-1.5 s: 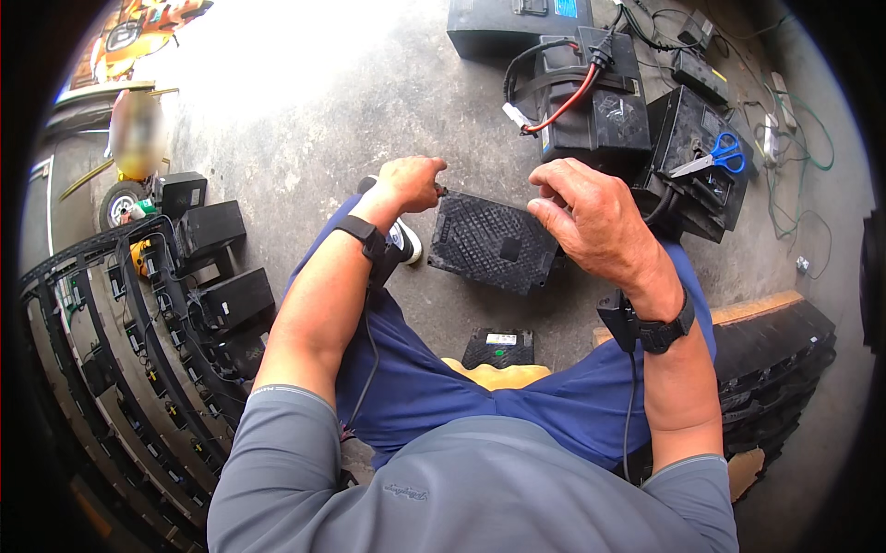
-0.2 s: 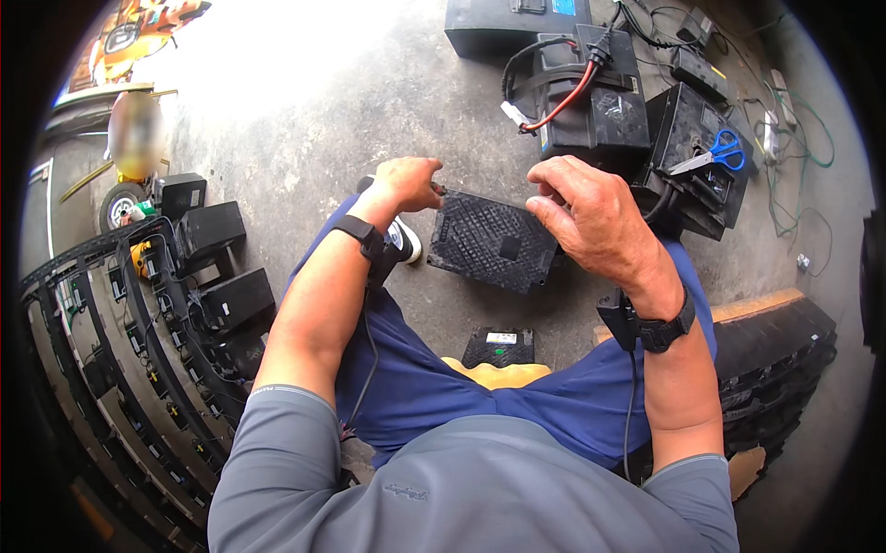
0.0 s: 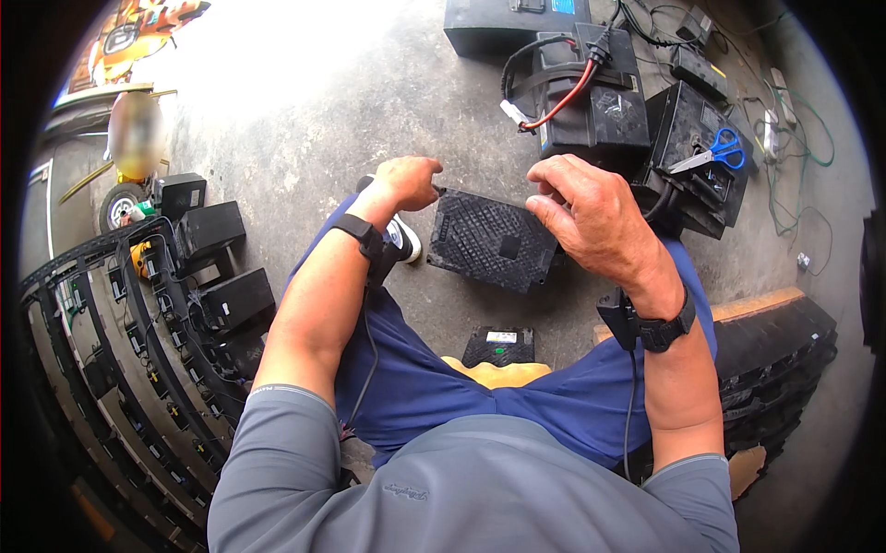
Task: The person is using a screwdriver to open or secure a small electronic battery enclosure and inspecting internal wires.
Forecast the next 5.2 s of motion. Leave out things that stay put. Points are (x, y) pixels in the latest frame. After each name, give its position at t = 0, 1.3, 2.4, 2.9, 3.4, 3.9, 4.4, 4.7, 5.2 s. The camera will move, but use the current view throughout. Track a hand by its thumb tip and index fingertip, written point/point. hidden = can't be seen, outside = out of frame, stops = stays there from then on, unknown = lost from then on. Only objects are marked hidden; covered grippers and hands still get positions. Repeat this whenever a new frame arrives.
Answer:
left hand: (435, 195)/(437, 170) (434, 195)/(441, 164) (439, 193)/(439, 164) (438, 126)/(421, 111) (572, 229)/(547, 209) (577, 235)/(550, 216) (583, 255)/(565, 232) (584, 254)/(564, 232) (581, 249)/(561, 224)

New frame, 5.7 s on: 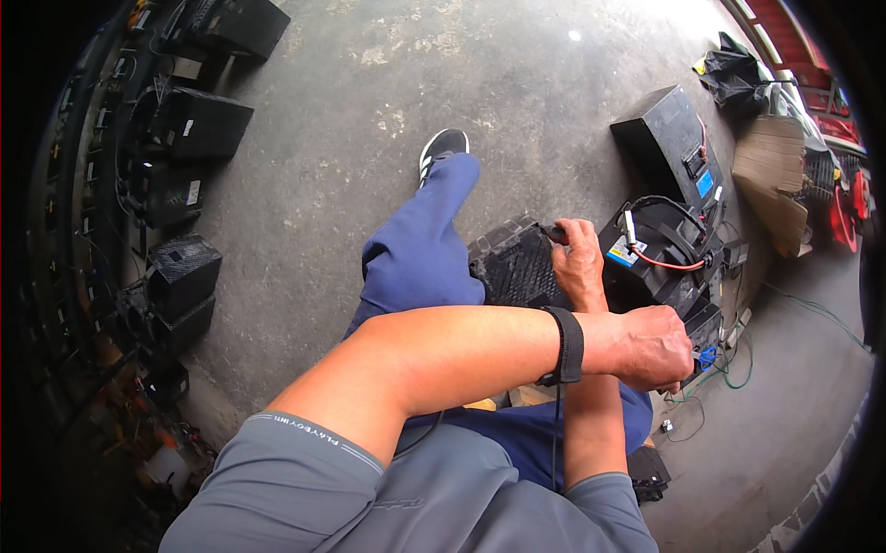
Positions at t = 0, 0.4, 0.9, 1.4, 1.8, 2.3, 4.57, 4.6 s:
right hand: (552, 243)/(561, 222) (546, 243)/(555, 222) (550, 234)/(560, 214) (552, 243)/(563, 219) (547, 242)/(559, 221) (546, 239)/(559, 218) (539, 239)/(557, 212) (535, 236)/(554, 209)

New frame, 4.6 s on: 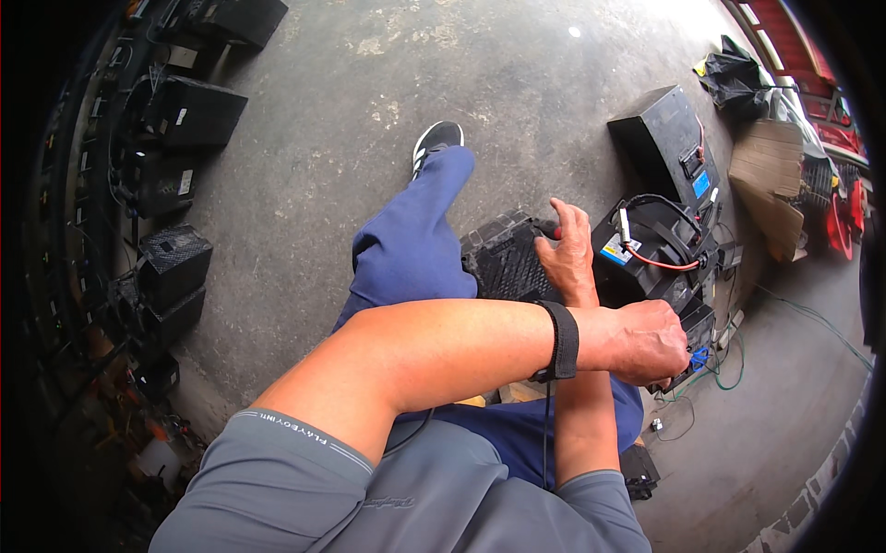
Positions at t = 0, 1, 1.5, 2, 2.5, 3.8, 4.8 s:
red and black screwdriver: (547, 228) (543, 229) (545, 226) (546, 224) (572, 236) (547, 226) (539, 215)
left hand: (655, 376)/(652, 359) (644, 374)/(643, 351) (641, 365)/(643, 344) (648, 375)/(647, 354) (651, 375)/(650, 358) (654, 369)/(652, 355) (655, 282)/(658, 264)
right hand: (532, 231)/(553, 204) (533, 235)/(545, 220) (524, 235)/(537, 219) (540, 233)/(553, 217) (569, 242)/(585, 224) (543, 234)/(555, 220) (579, 285)/(600, 258)

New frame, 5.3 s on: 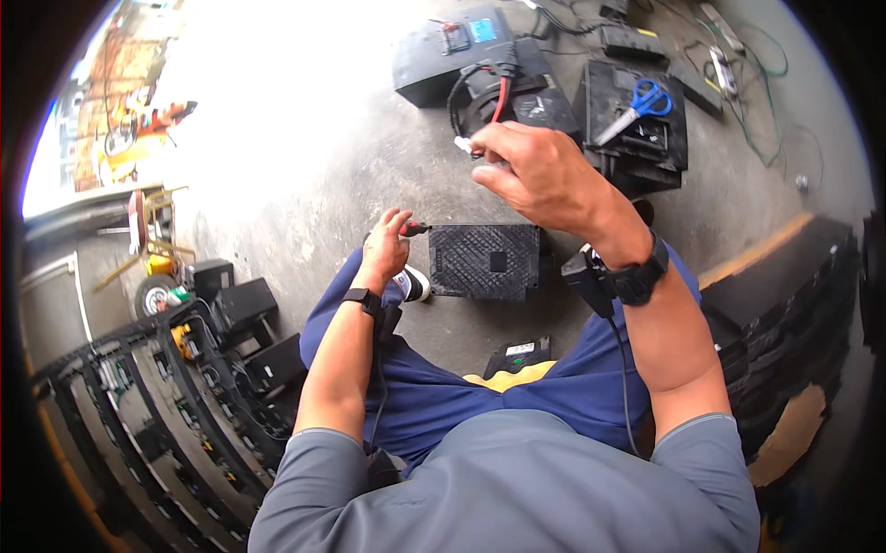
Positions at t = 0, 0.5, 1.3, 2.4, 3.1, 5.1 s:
left hand: (401, 239)/(407, 213) (399, 232)/(388, 215) (397, 219)/(384, 212) (401, 227)/(385, 212) stops
right hand: (479, 174)/(483, 150) (497, 160)/(505, 142) (495, 153)/(497, 134) (490, 155)/(496, 140) stops

